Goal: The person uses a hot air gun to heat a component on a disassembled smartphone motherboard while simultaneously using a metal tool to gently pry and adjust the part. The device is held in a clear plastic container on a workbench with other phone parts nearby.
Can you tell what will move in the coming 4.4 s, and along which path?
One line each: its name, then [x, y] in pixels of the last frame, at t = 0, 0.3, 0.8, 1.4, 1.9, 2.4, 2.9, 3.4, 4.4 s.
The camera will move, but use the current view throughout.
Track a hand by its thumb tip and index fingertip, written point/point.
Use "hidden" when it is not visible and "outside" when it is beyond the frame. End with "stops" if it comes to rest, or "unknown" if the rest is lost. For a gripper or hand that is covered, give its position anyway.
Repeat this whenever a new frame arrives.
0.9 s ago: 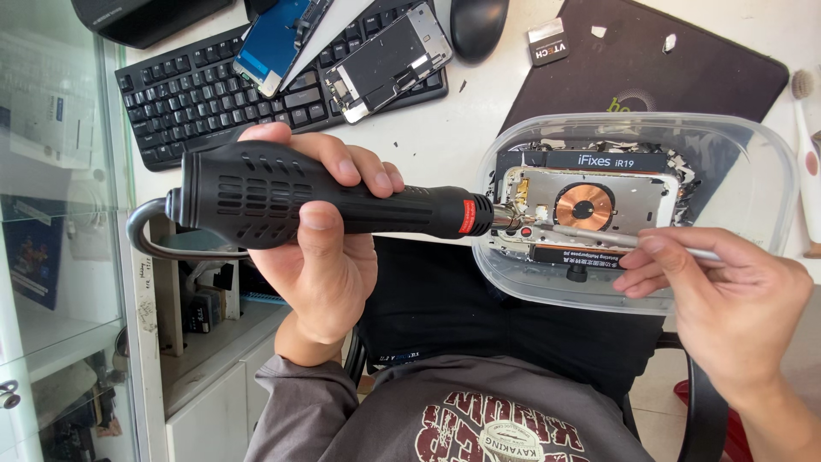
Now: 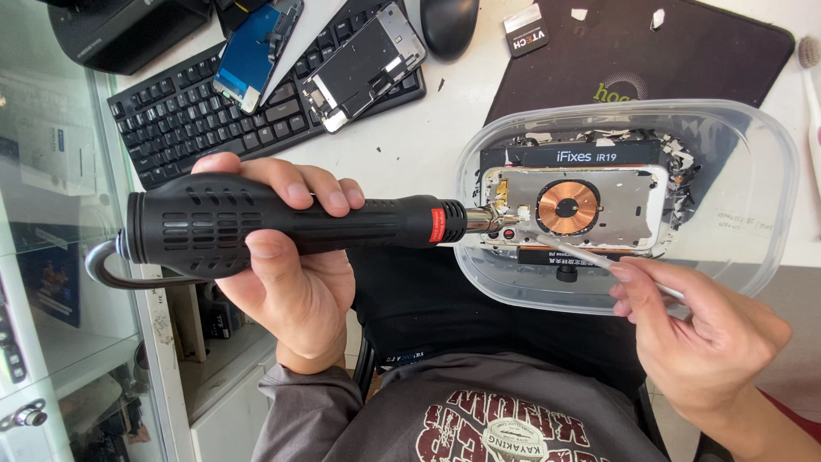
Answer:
black hot air gun: [295, 227] [299, 222] [300, 222] [299, 221] [292, 225] [292, 227] [288, 228] [286, 234] [262, 235]
thin metal pry tool: [609, 266] [609, 259] [612, 262] [608, 231] [610, 234] [609, 236] [606, 230] [607, 213] [572, 169]
left hand: [258, 241]/[240, 172] [258, 236]/[245, 176] [258, 238]/[245, 179] [258, 236]/[245, 177] [253, 241]/[237, 178] [250, 244]/[235, 180] [247, 245]/[230, 180] [249, 251]/[230, 181] [212, 249]/[210, 192]
right hand: [628, 261]/[635, 253] [626, 258]/[628, 248] [627, 259]/[626, 245] [638, 227]/[624, 226] [643, 228]/[632, 224] [639, 228]/[630, 226] [632, 223]/[623, 221] [632, 202]/[618, 203] [598, 149]/[585, 151]

